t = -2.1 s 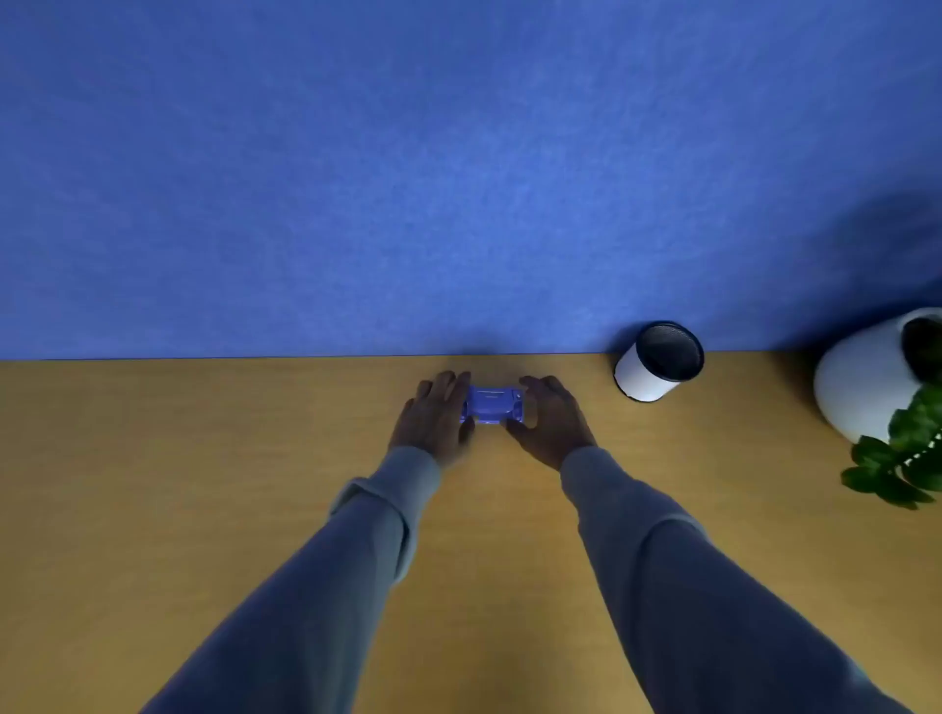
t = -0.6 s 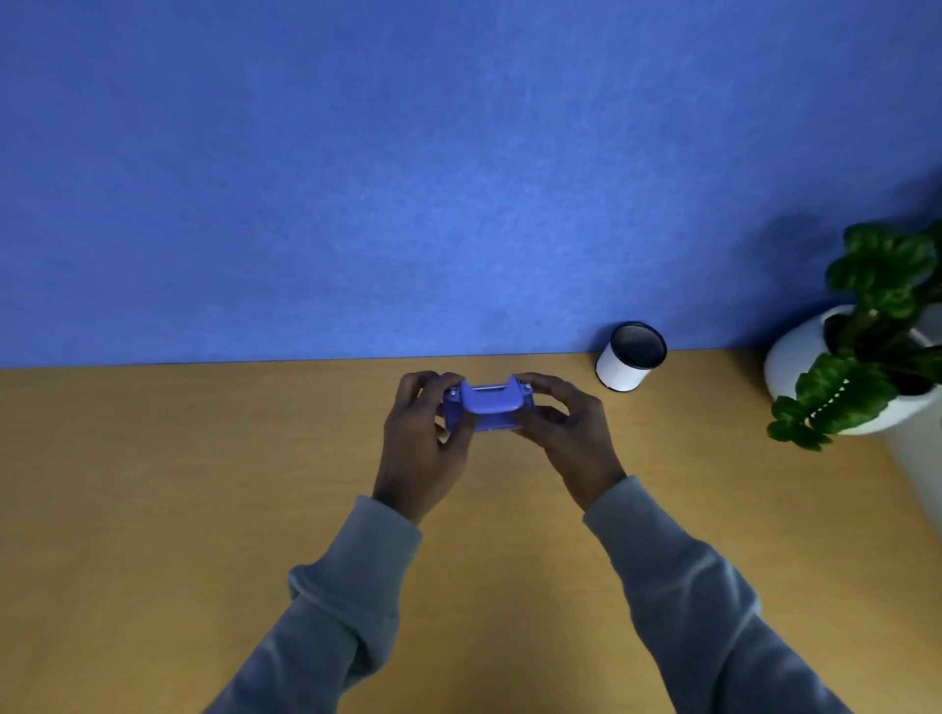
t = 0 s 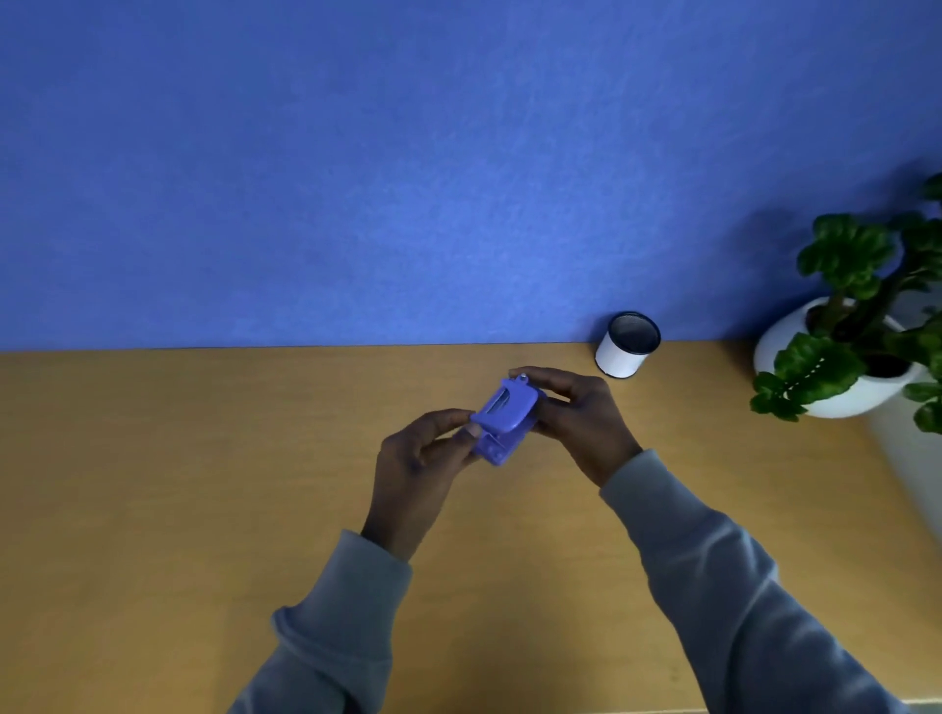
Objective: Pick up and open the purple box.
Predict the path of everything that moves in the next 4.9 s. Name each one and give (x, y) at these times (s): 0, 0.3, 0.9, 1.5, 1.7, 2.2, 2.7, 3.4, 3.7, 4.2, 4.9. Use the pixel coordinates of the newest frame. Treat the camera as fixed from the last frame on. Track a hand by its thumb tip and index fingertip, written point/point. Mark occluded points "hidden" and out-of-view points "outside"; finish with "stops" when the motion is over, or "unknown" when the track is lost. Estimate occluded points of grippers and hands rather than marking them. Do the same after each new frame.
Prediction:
purple hole punch: (505, 420) (495, 440) (495, 470) (516, 479) (517, 481) (524, 484) (518, 483) (506, 462) (503, 441) (507, 445) (515, 455)
left hand: (473, 427)/(476, 420) (470, 427)/(479, 432) (488, 457)/(497, 459) (506, 465)/(522, 467) (504, 465)/(525, 468) (514, 466)/(529, 469) (509, 462)/(522, 465) (493, 446)/(507, 453) (490, 426)/(502, 437) (494, 432)/(507, 439) (504, 435)/(512, 460)
right hand: (521, 400)/(511, 376) (505, 416)/(489, 391) (515, 453)/(500, 431) (528, 428)/(519, 441) (531, 440)/(521, 448) (509, 415)/(510, 439) (494, 437)/(492, 440) (528, 410)/(504, 437) (536, 489)/(517, 478) (529, 496)/(516, 480) (503, 518)/(499, 504)

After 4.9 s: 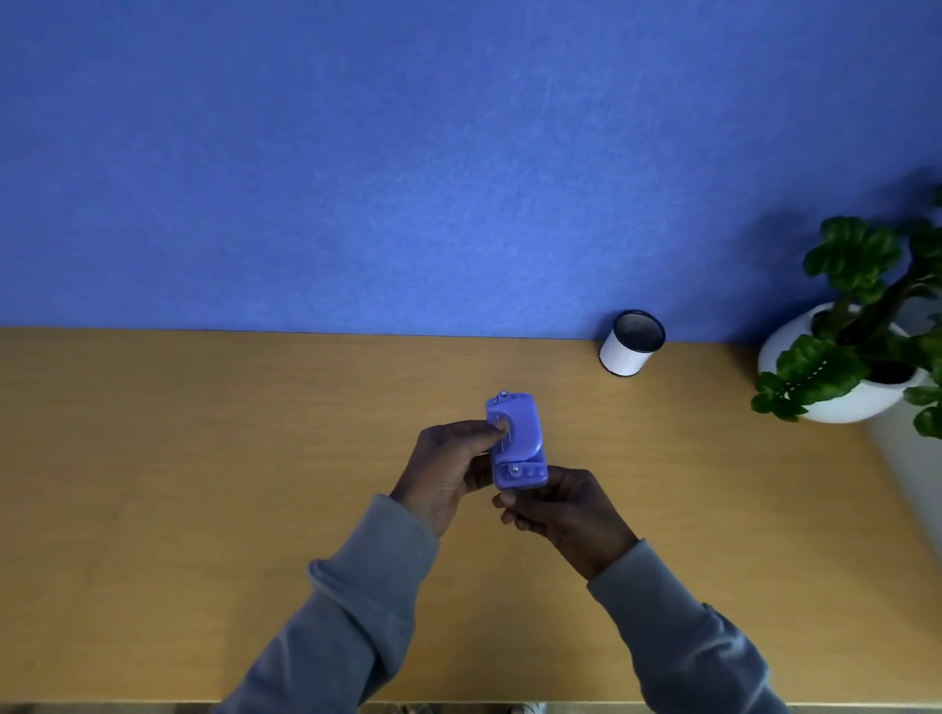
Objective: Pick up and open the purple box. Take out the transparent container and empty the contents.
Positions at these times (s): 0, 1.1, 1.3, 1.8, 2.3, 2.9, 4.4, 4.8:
purple hole punch: (517, 440) (531, 455) (531, 457) (531, 451) (536, 451) (543, 451) (455, 427) (442, 449)
left hand: (506, 420)/(514, 445) (520, 439)/(519, 458) (519, 439)/(520, 459) (573, 439)/(531, 460) (571, 445)/(542, 475) (574, 440)/(543, 468) (467, 424)/(453, 439) (454, 446)/(437, 463)
right hand: (502, 501)/(499, 487) (542, 424)/(501, 411) (542, 423)/(502, 410) (539, 423)/(506, 411) (543, 424)/(510, 412) (539, 428)/(508, 410) (556, 391)/(522, 380) (558, 395)/(524, 382)

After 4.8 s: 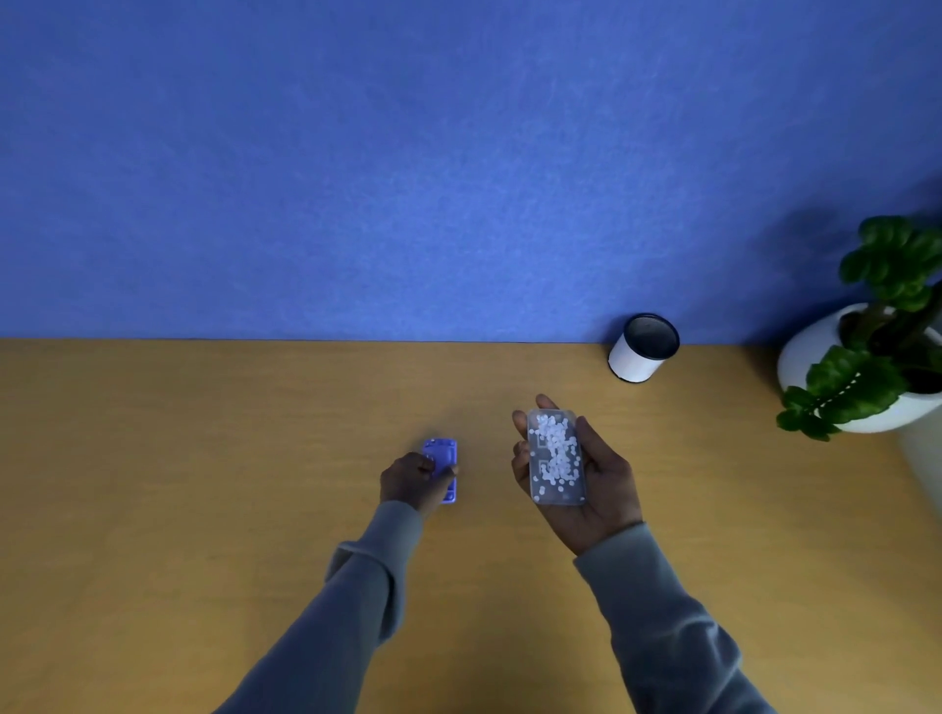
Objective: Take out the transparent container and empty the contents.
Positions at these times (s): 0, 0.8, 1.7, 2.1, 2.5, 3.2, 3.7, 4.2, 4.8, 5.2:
transparent plastic tray: (556, 456) (554, 462) (636, 417) (636, 433) (624, 433) (632, 426) (638, 410) (657, 389) (665, 383) (665, 380)
left hand: (455, 463)/(437, 483) (452, 464)/(433, 478) (593, 443)/(603, 445) (586, 422)/(593, 423) (578, 404)/(587, 408) (591, 400)/(604, 409) (594, 391)/(605, 399) (576, 342)/(563, 327) (560, 394)/(545, 372) (558, 410)/(545, 388)
right hand: (568, 417)/(530, 401) (567, 423)/(529, 408) (674, 378)/(638, 367) (687, 413)/(667, 405) (667, 431)/(646, 411) (675, 425)/(644, 407) (681, 411)/(648, 402) (697, 390)/(667, 381) (699, 386)/(678, 375) (699, 384)/(678, 375)

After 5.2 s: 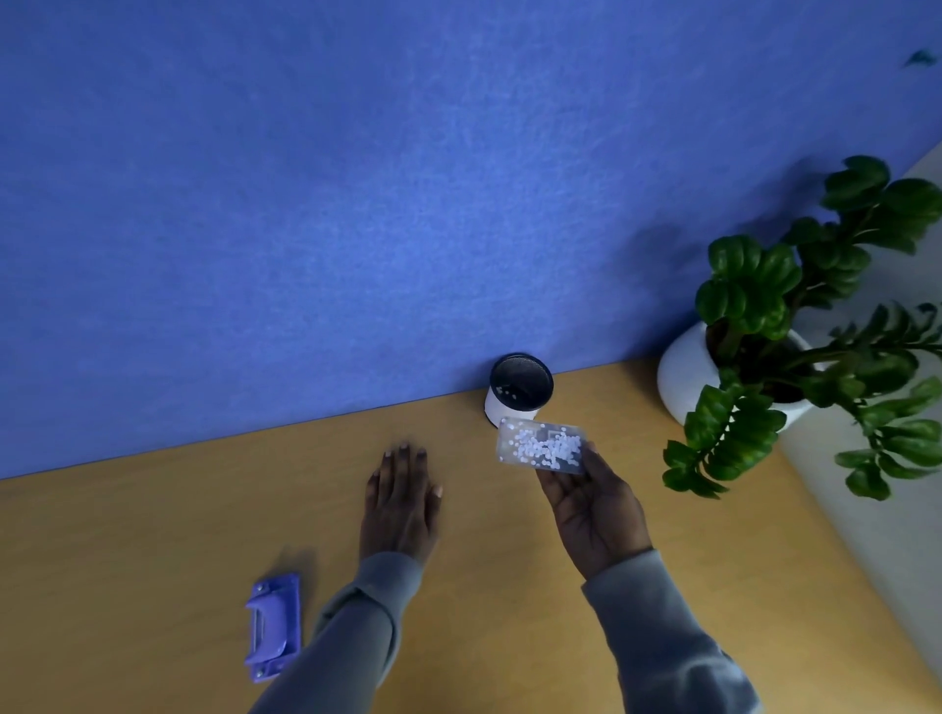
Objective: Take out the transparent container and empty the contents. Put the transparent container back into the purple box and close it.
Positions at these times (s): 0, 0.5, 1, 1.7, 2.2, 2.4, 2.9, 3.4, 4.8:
transparent plastic tray: (540, 445) (548, 383) (525, 370) (517, 375) (517, 370) (517, 369) (523, 372) (549, 371) (368, 541)
left hand: (432, 489)/(417, 459) (432, 490)/(416, 456) (432, 489)/(416, 455) (432, 490)/(415, 454) (432, 489)/(415, 453) (432, 489)/(415, 453) (431, 490)/(414, 453) (430, 485)/(411, 455) (296, 565)/(314, 575)
right hand: (577, 447)/(554, 434) (575, 378)/(564, 369) (539, 365)/(531, 361) (525, 370)/(524, 364) (521, 377)/(521, 371) (521, 378)/(520, 370) (533, 369)/(535, 370) (568, 380)/(570, 383) (444, 510)/(395, 510)

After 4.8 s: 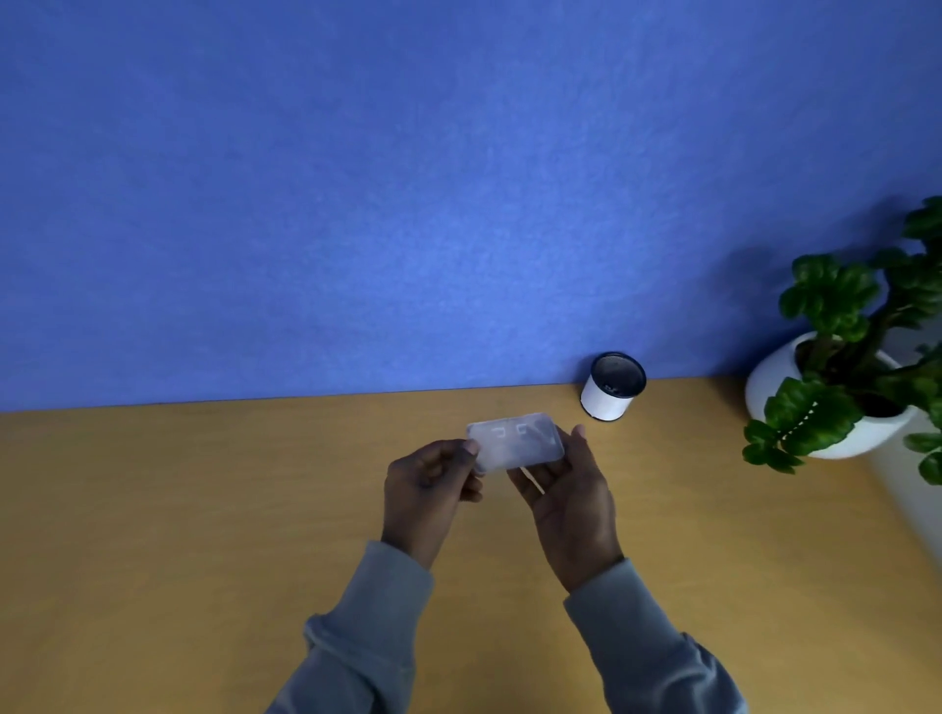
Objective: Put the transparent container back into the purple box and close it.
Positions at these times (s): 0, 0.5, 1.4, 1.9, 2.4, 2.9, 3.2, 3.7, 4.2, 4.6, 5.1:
purple hole punch: (408, 531) (408, 531) (413, 526) (414, 529) (427, 503) (485, 472) (516, 497) (521, 507) (533, 496) (550, 484) (539, 479)
transparent plastic tray: (515, 442) (523, 476) (521, 495) (521, 495) (529, 502) (529, 505) hidden hidden hidden hidden hidden
left hand: (468, 447)/(477, 458) (515, 520)/(524, 532) (435, 514)/(412, 522) (429, 519)/(415, 531) (440, 498)/(425, 500) (502, 461)/(484, 471) (536, 484)/(520, 497) (547, 496)/(527, 515) (513, 475)/(514, 488) (529, 520)/(539, 514) (500, 500)/(510, 499)
right hand: (570, 429)/(533, 427) (554, 433)/(511, 418) (536, 449)/(489, 448) (535, 450)/(487, 449) (544, 455)/(494, 457) (543, 461)/(492, 464) (538, 460)/(491, 458) (541, 464)/(494, 459) (557, 457)/(511, 451) (579, 450)/(541, 435) (575, 457)/(540, 443)

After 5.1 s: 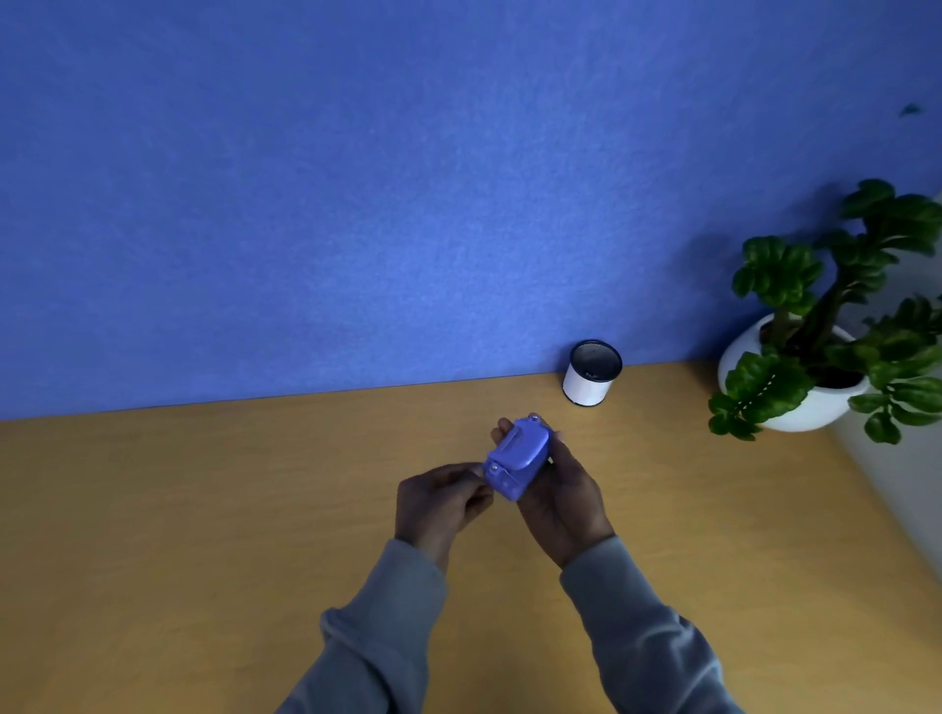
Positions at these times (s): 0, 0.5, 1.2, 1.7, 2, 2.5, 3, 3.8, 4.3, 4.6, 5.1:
purple hole punch: (518, 456) (506, 448) (492, 450) (495, 453) (495, 451) (488, 443) (478, 420) (464, 398) (468, 418) stops
left hand: (480, 474)/(488, 472) (480, 463)/(479, 445) (473, 464)/(468, 443) (466, 467)/(470, 451) (453, 449)/(468, 444) (452, 444)/(459, 433) (443, 417)/(454, 411) (441, 406)/(438, 398) (441, 421)/(449, 416) stops
right hand: (549, 432)/(518, 422) (540, 439)/(518, 427) (524, 456)/(510, 436) (518, 464)/(509, 442) (532, 443)/(508, 436) (526, 435)/(506, 429) (514, 413)/(497, 407) (488, 393)/(478, 386) (494, 413)/(490, 410) stops

